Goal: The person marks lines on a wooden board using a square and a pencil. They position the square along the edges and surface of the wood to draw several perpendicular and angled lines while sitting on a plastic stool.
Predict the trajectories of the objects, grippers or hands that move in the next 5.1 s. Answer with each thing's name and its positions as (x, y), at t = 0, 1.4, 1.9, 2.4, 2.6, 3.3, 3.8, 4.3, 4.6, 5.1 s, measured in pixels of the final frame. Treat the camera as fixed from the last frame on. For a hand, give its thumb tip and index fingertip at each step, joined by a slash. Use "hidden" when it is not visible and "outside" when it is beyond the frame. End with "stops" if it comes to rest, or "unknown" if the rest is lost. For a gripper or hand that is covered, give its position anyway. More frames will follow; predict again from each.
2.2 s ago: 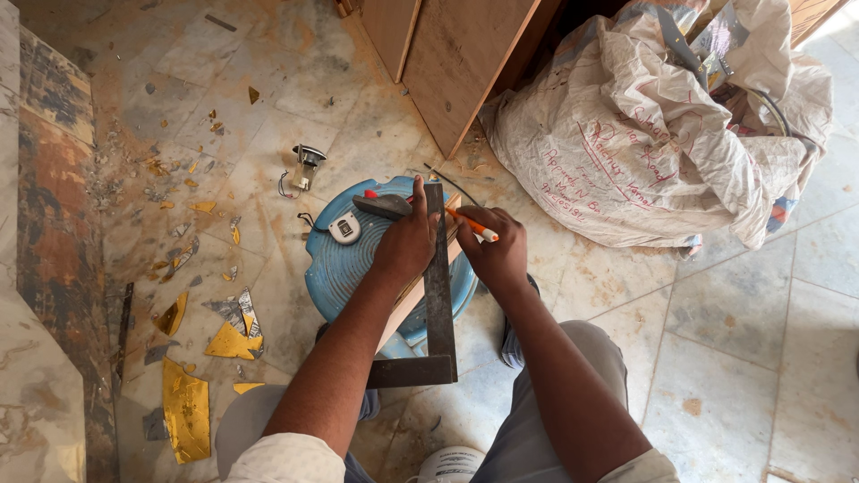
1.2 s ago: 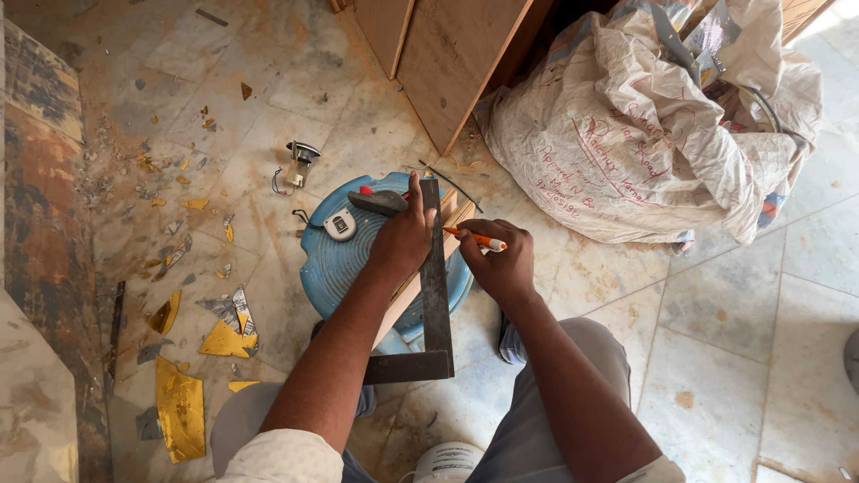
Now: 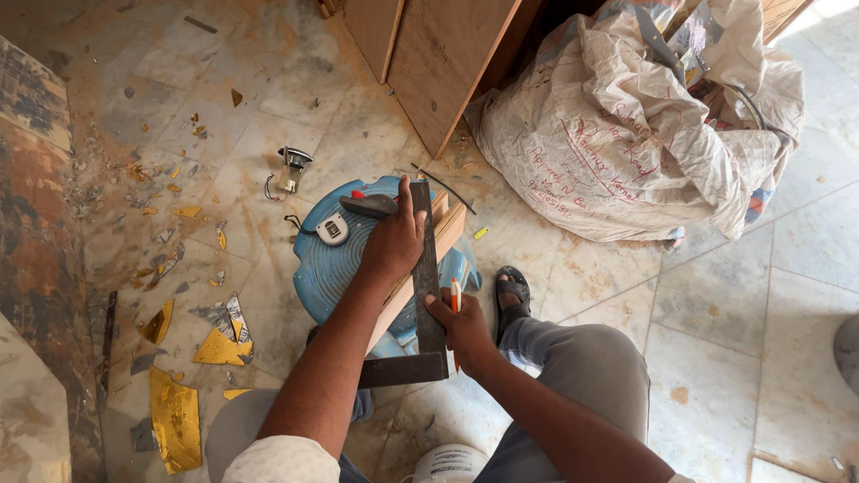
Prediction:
dark metal try square: (427, 295) (423, 301) (414, 313) (410, 317) stops
orange pencil: (455, 319) (452, 309) (443, 322) (438, 324) (438, 327) (438, 328) (435, 334) stops
left hand: (422, 215)/(400, 178) (416, 216)/(402, 183) (401, 221)/(397, 196) (400, 221)/(391, 203) (401, 225)/(393, 203) (403, 230)/(393, 196) (403, 232)/(398, 201) stops
right hand: (428, 298)/(431, 316) (427, 296)/(422, 307) (419, 307)/(414, 319) (415, 311)/(412, 325) (415, 312)/(411, 325) (415, 315)/(410, 326) (410, 317)/(404, 327) stops

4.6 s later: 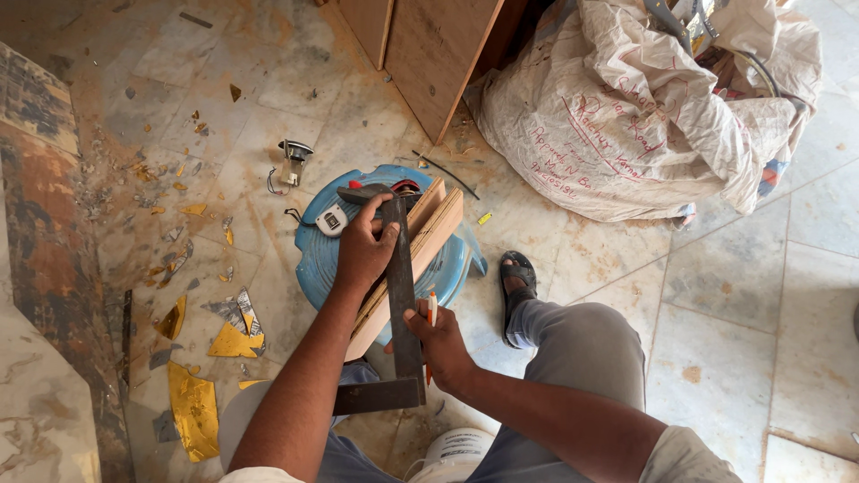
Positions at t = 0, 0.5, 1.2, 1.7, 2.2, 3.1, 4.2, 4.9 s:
orange pencil: (431, 330) (432, 330) (432, 331) (431, 331) (432, 331) (438, 233) (442, 238) (439, 263)
right hand: (407, 313)/(401, 323) (408, 313)/(403, 326) (407, 312)/(403, 323) (406, 314)/(403, 326) (407, 310)/(403, 323) (429, 232)/(426, 216) (435, 236)/(431, 232) (432, 259)/(427, 255)

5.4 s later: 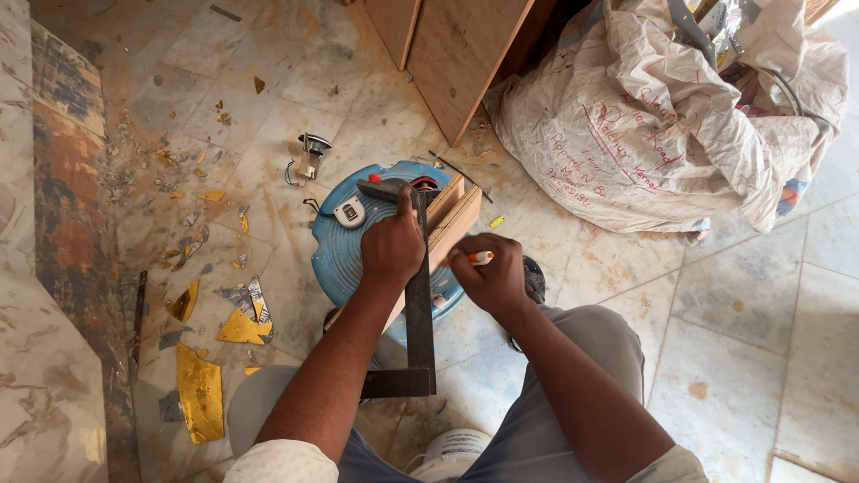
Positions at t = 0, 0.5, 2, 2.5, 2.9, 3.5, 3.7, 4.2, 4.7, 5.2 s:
dark metal try square: (419, 303) (418, 303) (422, 307) (428, 297) (430, 293) (439, 285) (433, 288) (432, 290) (431, 293) (426, 296)
orange pencil: (468, 259) (469, 275) (457, 345) (463, 333) (467, 326) (474, 319) (469, 322) (468, 324) (466, 326) (460, 329)
grooved wooden board piece: (423, 259) (423, 259) (423, 259) (430, 255) (434, 248) (436, 241) stops
left hand: (415, 215)/(404, 188) (416, 216)/(404, 188) (406, 222)/(388, 199) (404, 317)/(387, 246) (414, 300)/(387, 232) (402, 274)/(393, 227) (407, 231)/(396, 213) (413, 216)/(396, 182) (413, 216)/(398, 184) (411, 219)/(399, 188)
right hand: (455, 250)/(452, 249) (450, 249)/(457, 276) (434, 326)/(420, 347) (442, 316)/(428, 334) (445, 309)/(432, 328) (452, 303)/(436, 320) (448, 306)/(434, 325) (445, 309)/(432, 327) (444, 309)/(431, 327) (437, 315)/(424, 333)

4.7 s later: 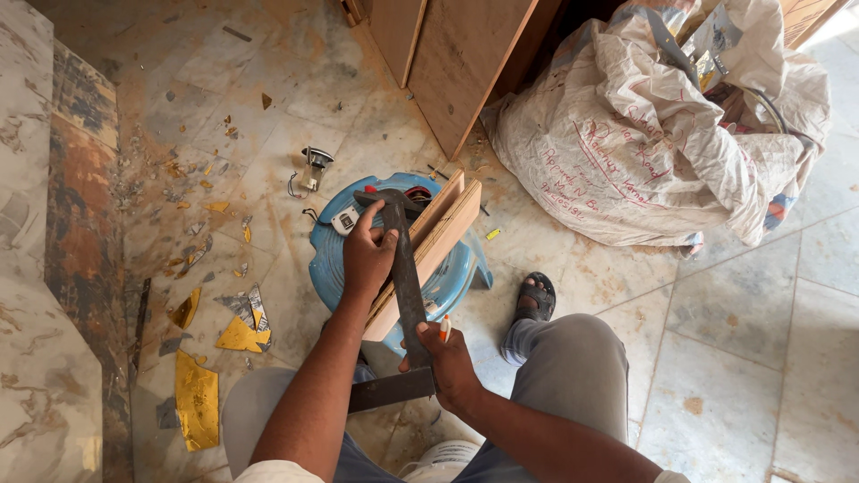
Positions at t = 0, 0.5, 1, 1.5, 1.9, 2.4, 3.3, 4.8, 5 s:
orange pencil: (444, 339) (437, 343) (436, 345) (436, 346) (436, 346) (436, 347) (433, 352) stops

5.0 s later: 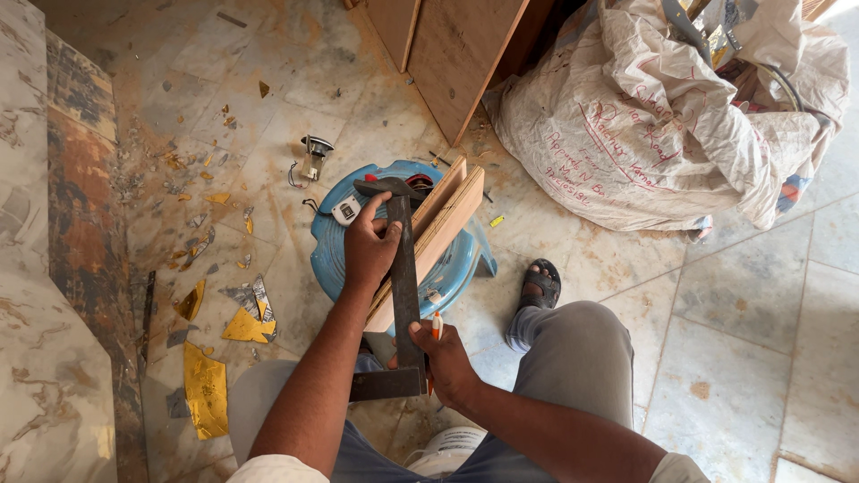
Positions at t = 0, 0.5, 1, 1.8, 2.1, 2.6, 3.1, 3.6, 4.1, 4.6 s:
orange pencil: (435, 343) (435, 344) (438, 343) (438, 343) (438, 342) (437, 343) (438, 342) (437, 339) (465, 286) (445, 227)
right hand: (413, 321)/(401, 340) (413, 323)/(400, 339) (414, 322)/(402, 340) (414, 322)/(403, 343) (415, 321)/(403, 342) (414, 322)/(401, 340) (414, 322)/(401, 342) (415, 319)/(402, 337) (461, 259)/(440, 272) (430, 222)/(434, 215)

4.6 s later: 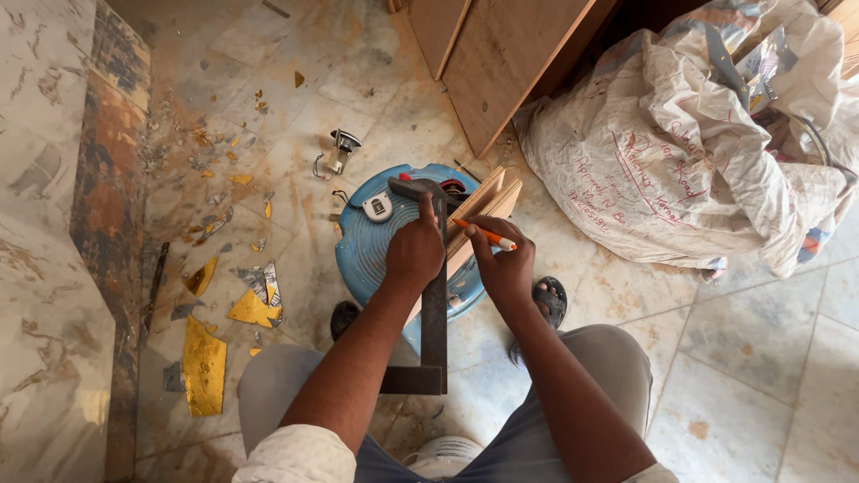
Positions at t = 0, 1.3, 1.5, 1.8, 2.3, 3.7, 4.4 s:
orange pencil: (485, 235) (476, 236) (472, 238) (474, 240) (483, 249) (473, 257) (483, 243)
right hand: (471, 228)/(475, 222) (466, 231)/(468, 222) (462, 233)/(463, 222) (465, 233)/(466, 221) (474, 239)/(473, 236) (466, 245)/(465, 245) (471, 235)/(472, 228)

